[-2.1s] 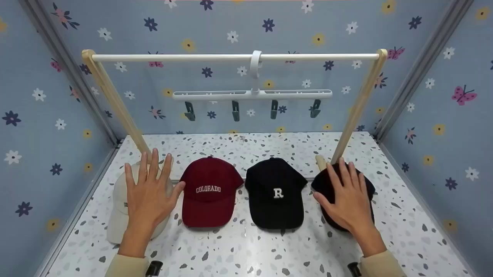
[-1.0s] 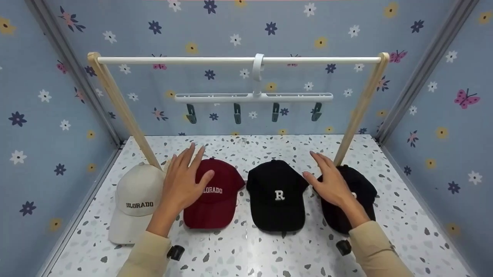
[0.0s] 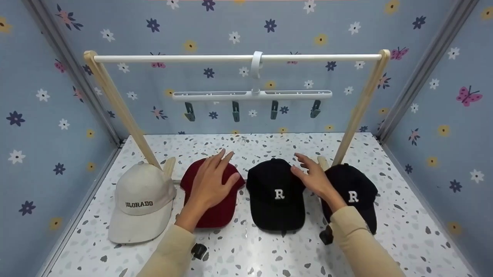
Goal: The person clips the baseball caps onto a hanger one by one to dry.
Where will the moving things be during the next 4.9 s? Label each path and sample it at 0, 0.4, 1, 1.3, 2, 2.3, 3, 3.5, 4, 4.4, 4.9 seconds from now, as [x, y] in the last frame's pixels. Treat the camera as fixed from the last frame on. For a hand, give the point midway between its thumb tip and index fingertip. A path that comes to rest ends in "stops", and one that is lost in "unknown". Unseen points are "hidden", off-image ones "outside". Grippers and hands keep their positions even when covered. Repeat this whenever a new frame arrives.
black cap with white R: [277, 195] [277, 195] [277, 195] [277, 196] [276, 199] [278, 197] [280, 196] [280, 193] [281, 186] [285, 183] [290, 179]
left hand: [230, 159] [237, 163] [239, 164] [239, 164] [245, 162] [254, 161] [258, 163] [263, 162] [269, 158] [275, 156] [282, 151]
right hand: [288, 157] [283, 157] [277, 157] [279, 160] [280, 159] [279, 159] [282, 160] [287, 159] [295, 156] [301, 155] [309, 152]

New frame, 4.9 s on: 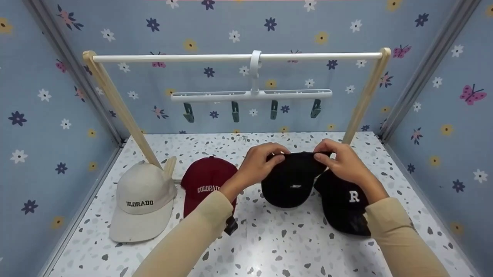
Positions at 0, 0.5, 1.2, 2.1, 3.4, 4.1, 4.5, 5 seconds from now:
black cap with white R: [290, 179] [297, 173] [302, 165] [308, 156] [311, 155] [309, 155] stops
left hand: [282, 151] [289, 145] [297, 134] [301, 120] [317, 100] [312, 102] [309, 104] [307, 106]
right hand: [308, 151] [316, 145] [323, 138] [328, 123] [331, 124] [325, 124] [322, 122] [321, 120]

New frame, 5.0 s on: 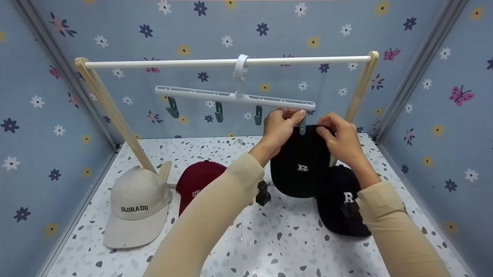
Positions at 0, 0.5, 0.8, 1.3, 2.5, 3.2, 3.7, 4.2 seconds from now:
black cap with white R: [300, 161] [298, 160] [296, 159] [286, 164] [269, 166] [263, 159] stops
left hand: [299, 109] [297, 111] [296, 114] [291, 120] [272, 128] [230, 141] [198, 148] [189, 156]
right hand: [313, 123] [311, 123] [309, 125] [301, 131] [291, 138] [283, 148] [266, 158] [255, 167]

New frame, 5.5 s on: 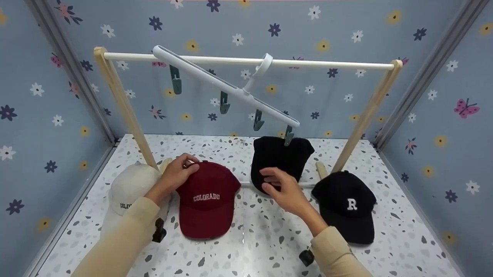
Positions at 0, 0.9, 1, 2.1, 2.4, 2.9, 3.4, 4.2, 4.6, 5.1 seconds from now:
maroon Colorado cap: [208, 199] [212, 201] [213, 201] [224, 199] [229, 197] [236, 189] [237, 183] [234, 174] [230, 174] [228, 173]
left hand: [193, 160] [203, 159] [204, 160] [220, 165] [221, 164] [224, 157] [227, 149] [231, 138] stops
right hand: [256, 175] [250, 171] [249, 170] [242, 167] [244, 165] [246, 158] [250, 151] [254, 123] [255, 112] [247, 116]

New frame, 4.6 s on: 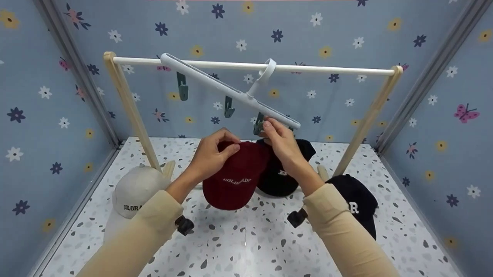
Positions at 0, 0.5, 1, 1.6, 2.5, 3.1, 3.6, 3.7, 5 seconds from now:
maroon Colorado cap: [235, 175] [233, 175] [234, 175] [236, 173] [240, 171] [241, 170] [239, 170] [239, 169] [244, 163]
left hand: [235, 141] [235, 141] [235, 142] [236, 140] [238, 133] [238, 130] [237, 130] [237, 130] [231, 130]
right hand: [259, 116] [251, 120] [248, 120] [250, 120] [249, 119] [250, 120] [250, 123] [250, 124] [254, 127]

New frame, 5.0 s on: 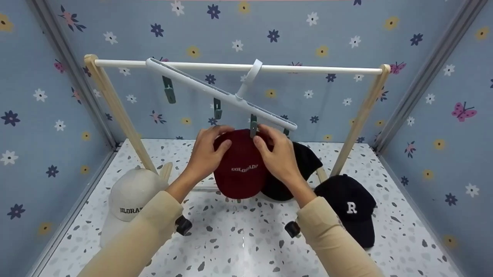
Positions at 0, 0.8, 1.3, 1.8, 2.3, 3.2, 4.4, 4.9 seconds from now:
beige Colorado cap: [135, 205] [135, 205] [135, 205] [135, 205] [135, 205] [141, 210] [159, 207] [172, 208]
left hand: [227, 131] [199, 148] [162, 156] [141, 163] [128, 163] [132, 169] [152, 174] [167, 176]
right hand: [250, 127] [256, 146] [252, 164] [249, 173] [248, 177] [248, 179] [232, 180] [213, 173]

